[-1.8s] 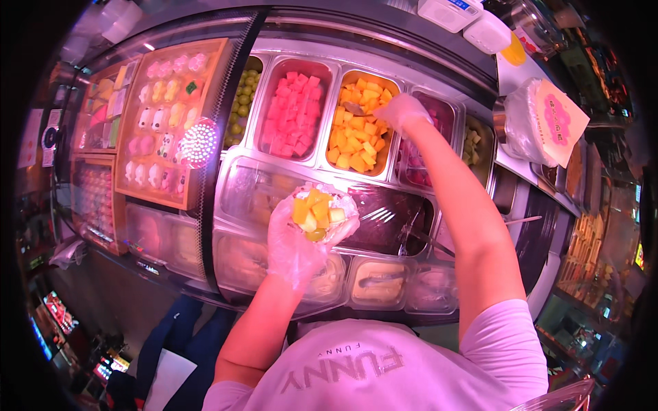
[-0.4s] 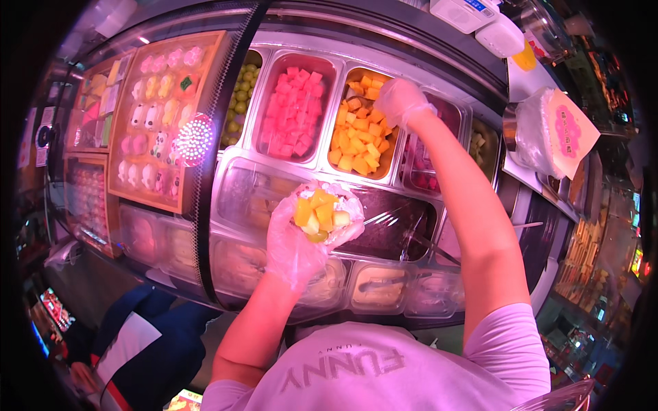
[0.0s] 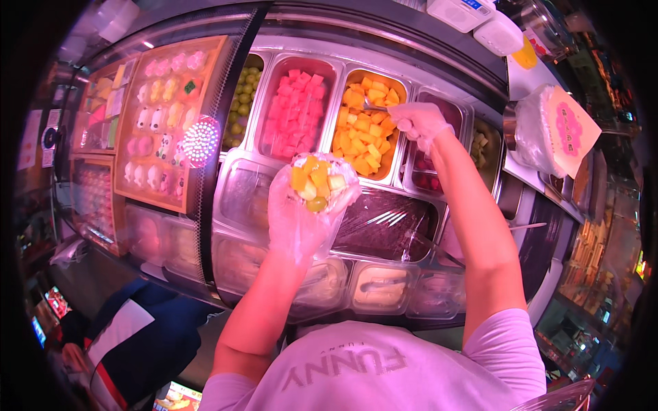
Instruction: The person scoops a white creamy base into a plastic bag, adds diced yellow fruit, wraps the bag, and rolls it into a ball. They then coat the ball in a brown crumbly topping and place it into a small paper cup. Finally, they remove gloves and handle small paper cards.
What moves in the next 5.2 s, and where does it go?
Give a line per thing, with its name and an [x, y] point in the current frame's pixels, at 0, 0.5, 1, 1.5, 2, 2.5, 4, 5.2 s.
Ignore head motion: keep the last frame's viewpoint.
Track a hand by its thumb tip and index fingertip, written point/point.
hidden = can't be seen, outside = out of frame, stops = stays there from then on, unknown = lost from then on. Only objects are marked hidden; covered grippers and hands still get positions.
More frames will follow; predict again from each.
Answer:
fruit-filled white wrapper ball: [319, 183] [349, 140] [358, 143] [328, 186] [329, 201] [332, 193] [345, 231] [342, 368]
metal serving spoon: [380, 108] [392, 145] [409, 145] [383, 105] [366, 106] [379, 117] [368, 133] [368, 133]
left hand: [287, 168]/[315, 156] [313, 125]/[336, 116] [324, 130]/[351, 118] [294, 169]/[322, 159] [296, 183]/[322, 173] [303, 170]/[330, 164] [321, 204]/[346, 200] [318, 366]/[335, 350]
right hand: [391, 111]/[393, 115] [415, 182]/[412, 190] [412, 203]/[423, 198] [396, 122]/[401, 127] [380, 115]/[381, 109] [394, 116]/[395, 121] [401, 137]/[412, 131] [362, 346]/[360, 347]

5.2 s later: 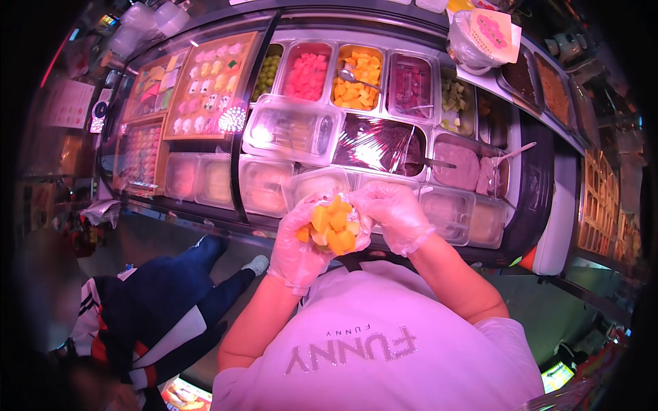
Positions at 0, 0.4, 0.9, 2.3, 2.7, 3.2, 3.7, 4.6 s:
fruit-filled white wrapper ball: [336, 225] [333, 233] [334, 235] [335, 225] [338, 220] [346, 221] [353, 224] [366, 208]
left hand: [310, 205]/[328, 195] [304, 216]/[324, 204] [306, 221]/[324, 210] [307, 212]/[324, 200] [310, 208]/[325, 198] [322, 209]/[333, 196] [331, 212]/[342, 198] [347, 195]/[363, 182]
right hand: [354, 197]/[354, 206] [360, 200]/[356, 208] [364, 198]/[358, 197] [357, 180]/[350, 182] [353, 182]/[350, 187] [376, 166]/[375, 171] [378, 181]/[376, 176] [366, 262]/[348, 239]

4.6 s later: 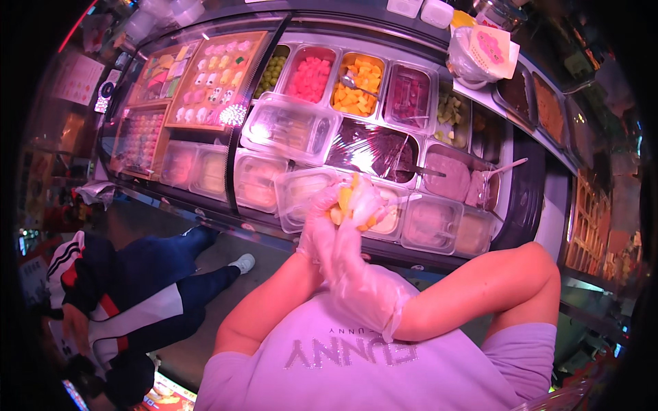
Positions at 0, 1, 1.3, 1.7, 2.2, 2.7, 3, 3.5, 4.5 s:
fruit-filled white wrapper ball: [356, 203] [359, 202] [359, 188] [351, 173] [340, 156] [338, 155] [334, 154] [326, 159] [300, 182]
left hand: [338, 189]/[355, 179] [350, 191]/[370, 189] [343, 183]/[375, 179] [334, 163]/[355, 157] [313, 149]/[335, 137] [314, 147]/[334, 137] [311, 145]/[338, 134] [299, 147]/[329, 136] [265, 210]/[307, 162]
right hand: [351, 256]/[335, 231] [329, 155]/[334, 161] [327, 136]/[323, 144] [341, 137]/[335, 137] [364, 164]/[346, 146] [353, 175]/[347, 165] [355, 193]/[339, 182] [347, 201]/[333, 188] [331, 235]/[325, 202]

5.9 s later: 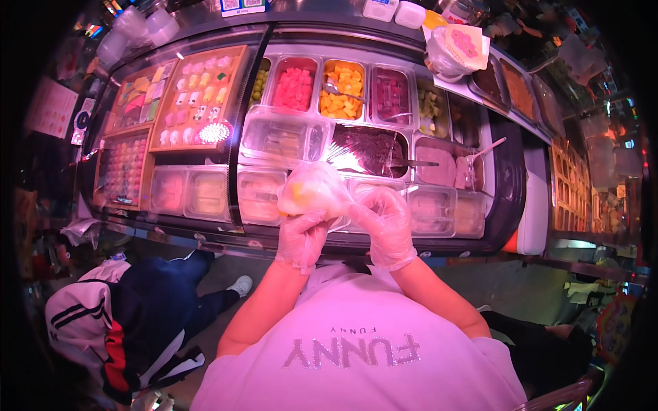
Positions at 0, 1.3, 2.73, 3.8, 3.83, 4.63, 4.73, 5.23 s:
fruit-filled white wrapper ball: [314, 192] [302, 229] [350, 197] [378, 183] [378, 182] [343, 207] [344, 211] [333, 212]
left hand: [322, 216]/[303, 174] [308, 245]/[306, 217] [363, 224]/[368, 198] [307, 129]/[350, 119] [306, 139]/[345, 122] [307, 207]/[342, 174] [317, 207]/[344, 179] [343, 210]/[342, 185]
right hand: [353, 207]/[362, 209] [371, 209]/[369, 210] [371, 161]/[331, 162] [408, 153]/[369, 143] [413, 152]/[372, 140] [371, 176]/[357, 172] [362, 181]/[349, 179] [349, 189]/[344, 183]

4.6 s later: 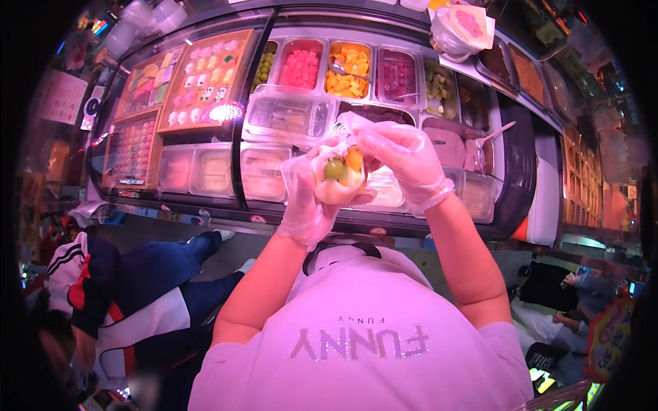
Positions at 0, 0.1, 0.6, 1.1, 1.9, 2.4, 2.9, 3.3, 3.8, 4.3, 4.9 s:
fruit-filled white wrapper ball: [340, 173] [342, 176] [331, 179] [340, 171] [326, 156] [349, 198] [347, 206] [353, 204] [356, 211] [355, 202] [335, 185]
left hand: [300, 167]/[342, 142] [311, 168]/[343, 146] [341, 177]/[342, 155] [340, 161]/[351, 152] [322, 153]/[342, 146] [364, 213]/[376, 191] [351, 199]/[364, 185] [360, 188]/[377, 183] [360, 206]/[381, 196] [348, 181]/[370, 184] [308, 154]/[339, 151]
right hand: [369, 141]/[356, 138] [359, 146]/[347, 145] [347, 155]/[343, 149] [370, 125]/[360, 111] [345, 218]/[325, 197] [355, 184]/[343, 175] [348, 190]/[346, 184] [362, 174]/[358, 167] [359, 198]/[357, 188] [371, 170]/[370, 170] [383, 173]/[381, 157]

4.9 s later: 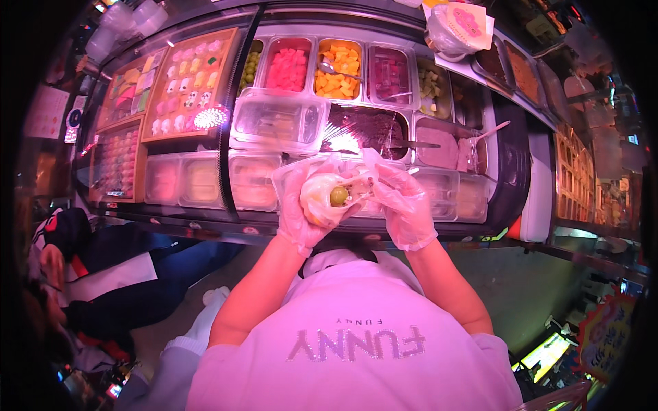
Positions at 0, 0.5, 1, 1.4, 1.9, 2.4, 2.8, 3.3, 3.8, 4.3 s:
fruit-filled white wrapper ball: [329, 198] [334, 176] [362, 191] [403, 190] [425, 229] [420, 207] [385, 233] [352, 237] [350, 230] [363, 225]
left hand: [299, 165]/[331, 161] [290, 145]/[332, 155] [338, 151]/[357, 163] [390, 175]/[398, 158] [384, 204]/[420, 175] [371, 238]/[370, 190] [356, 242]/[352, 193] [355, 238]/[327, 206] [356, 231]/[329, 200] [372, 224]/[348, 196]
right hand: [379, 185]/[376, 167] [357, 188]/[350, 156] [393, 198]/[390, 167] [354, 217]/[332, 194] [430, 240]/[444, 193] [429, 216]/[424, 166] [427, 191]/[420, 185] [369, 226]/[356, 210] [371, 216]/[366, 210] [377, 203]/[379, 197]

